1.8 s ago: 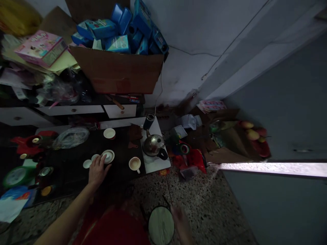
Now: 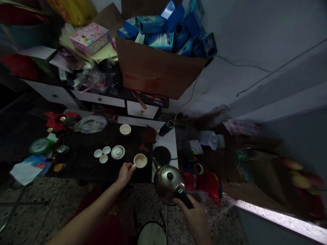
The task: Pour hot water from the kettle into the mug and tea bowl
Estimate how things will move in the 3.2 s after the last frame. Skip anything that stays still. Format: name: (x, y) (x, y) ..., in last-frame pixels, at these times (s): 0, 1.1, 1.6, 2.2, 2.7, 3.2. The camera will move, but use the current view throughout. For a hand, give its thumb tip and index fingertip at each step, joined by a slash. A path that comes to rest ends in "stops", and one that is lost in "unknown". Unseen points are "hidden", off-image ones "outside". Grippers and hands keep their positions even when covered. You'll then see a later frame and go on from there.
steel kettle with black handle: (169, 183) (161, 194) (160, 194) (159, 194) (156, 192) (156, 192)
small white mug with handle: (140, 161) (133, 160) (131, 164) (128, 163) stops
left hand: (135, 166)/(134, 169) (128, 165)/(129, 167) (127, 167)/(129, 171) (126, 164)/(125, 169) (125, 162)/(126, 167) (125, 164)/(123, 170)
right hand: (174, 197)/(178, 199) (167, 212)/(169, 214) unknown

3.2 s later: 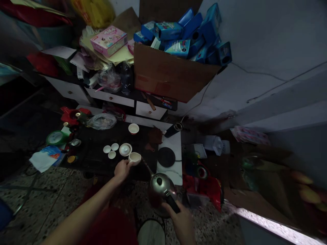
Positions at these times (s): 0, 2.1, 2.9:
steel kettle with black handle: (161, 191) (178, 193) (177, 159)
small white mug with handle: (135, 159) (147, 162) (148, 163)
left hand: (132, 162)/(130, 167) (143, 167)/(143, 169) (131, 173)/(130, 170)
right hand: (164, 202)/(166, 207) (190, 209)/(188, 211) (184, 167)/(182, 171)

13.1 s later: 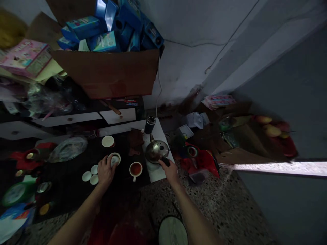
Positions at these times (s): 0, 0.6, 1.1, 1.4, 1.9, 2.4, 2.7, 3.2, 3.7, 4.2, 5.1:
steel kettle with black handle: (157, 152) (160, 152) (149, 167) (140, 179) (121, 206) (120, 205) (119, 204) (119, 205) (118, 205) (118, 205) (156, 193)
white tea bowl lid: (114, 159) (112, 163) (105, 166) (101, 169) (93, 179) (92, 182) (92, 183) (93, 182) (94, 182) (94, 180) (106, 165)
left hand: (116, 162)/(112, 155) (110, 162)/(109, 161) (103, 167)/(103, 166) (98, 170)/(100, 168) (89, 180)/(92, 177) (87, 182)/(90, 180) (88, 183)/(90, 180) (89, 182)/(91, 180) (90, 182)/(91, 180) (91, 182)/(92, 179) (104, 165)/(103, 163)

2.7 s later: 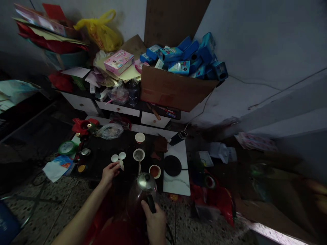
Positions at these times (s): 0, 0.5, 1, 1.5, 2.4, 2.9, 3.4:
steel kettle with black handle: (143, 193) (143, 194) (143, 194) (144, 194) (180, 201) (195, 182) (185, 168)
white tea bowl lid: (122, 165) (122, 165) (122, 165) (123, 164) (134, 156) (140, 153) (141, 155)
left hand: (121, 163)/(119, 162) (122, 163)/(120, 162) (122, 164)/(120, 163) (123, 164)/(121, 162) (133, 155)/(132, 153) (141, 154)/(140, 153) (131, 176)/(132, 167)
right hand: (144, 200)/(143, 207) (144, 199)/(144, 206) (145, 200)/(144, 207) (146, 201)/(146, 210) (194, 228)/(191, 231) (204, 196)/(200, 199) (190, 176)/(186, 181)

